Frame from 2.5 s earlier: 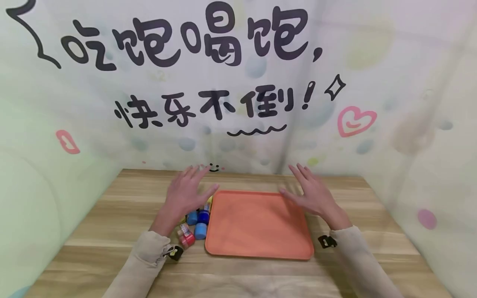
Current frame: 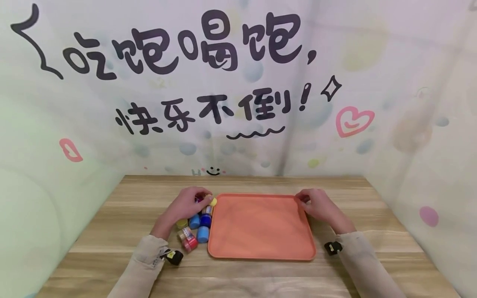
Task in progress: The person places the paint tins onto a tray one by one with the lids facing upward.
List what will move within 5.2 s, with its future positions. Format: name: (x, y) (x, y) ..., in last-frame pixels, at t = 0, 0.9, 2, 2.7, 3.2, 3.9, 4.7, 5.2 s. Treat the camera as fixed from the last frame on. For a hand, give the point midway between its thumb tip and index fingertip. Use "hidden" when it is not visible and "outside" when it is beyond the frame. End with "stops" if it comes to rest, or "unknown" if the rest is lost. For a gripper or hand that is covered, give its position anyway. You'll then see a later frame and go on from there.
yellow-lidded paint tin: (212, 201) (216, 198) (224, 198) (236, 194) stops
left hand: (212, 197) (216, 194) (226, 194) (239, 192) (239, 193) (239, 193) (231, 190) (221, 193)

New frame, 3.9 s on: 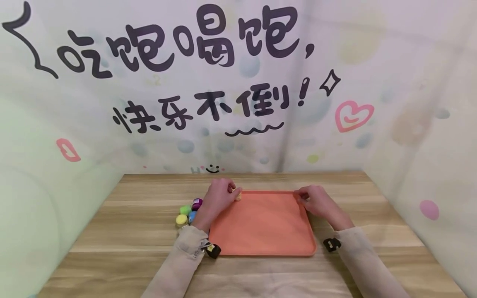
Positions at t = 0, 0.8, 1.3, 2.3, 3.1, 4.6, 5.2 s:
left hand: (238, 190) (230, 187) (221, 191) (206, 199) (206, 205) (210, 200) (212, 197)

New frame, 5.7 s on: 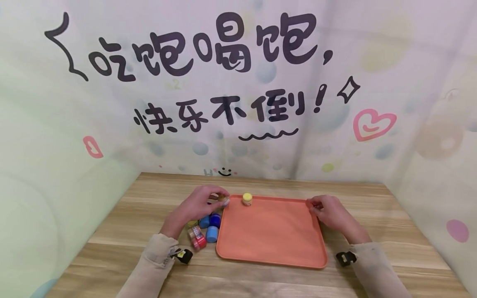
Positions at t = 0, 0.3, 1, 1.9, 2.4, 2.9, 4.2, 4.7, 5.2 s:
ochre-lidded paint tin: (224, 200) (228, 199) (243, 197) (257, 195) (256, 197) stops
left hand: (228, 201) (232, 200) (244, 197) (260, 195) (261, 198) (261, 201) (255, 195) (251, 191) (243, 196)

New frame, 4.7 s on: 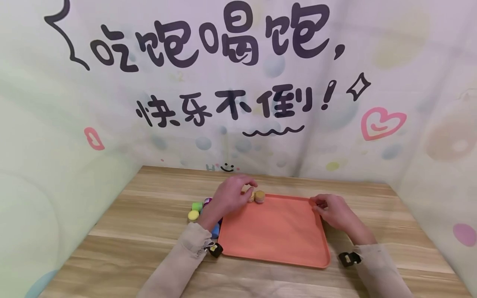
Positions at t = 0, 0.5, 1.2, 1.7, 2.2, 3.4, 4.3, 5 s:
purple-lidded paint tin: (208, 202) (208, 202) (208, 202) (208, 202) (208, 202) (212, 200) (216, 191) (225, 191)
left hand: (254, 188) (246, 193) (234, 194) (227, 195) (218, 194) (219, 202) (220, 194) (229, 193)

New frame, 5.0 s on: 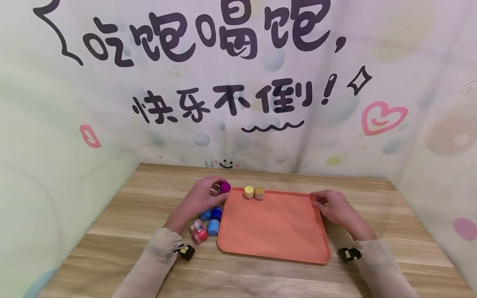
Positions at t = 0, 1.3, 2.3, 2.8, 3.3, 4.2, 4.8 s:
purple-lidded paint tin: (224, 188) (240, 184) (253, 184) (258, 183) (265, 185) (268, 188) (270, 190)
left hand: (228, 190) (246, 186) (259, 185) (264, 186) (272, 187) (274, 189) (274, 192)

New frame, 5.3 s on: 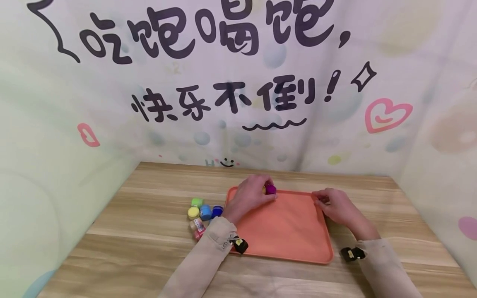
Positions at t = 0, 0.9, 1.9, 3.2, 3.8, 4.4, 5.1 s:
left hand: (274, 192) (274, 191) (275, 185) (253, 189) (239, 186) (229, 188) (223, 201)

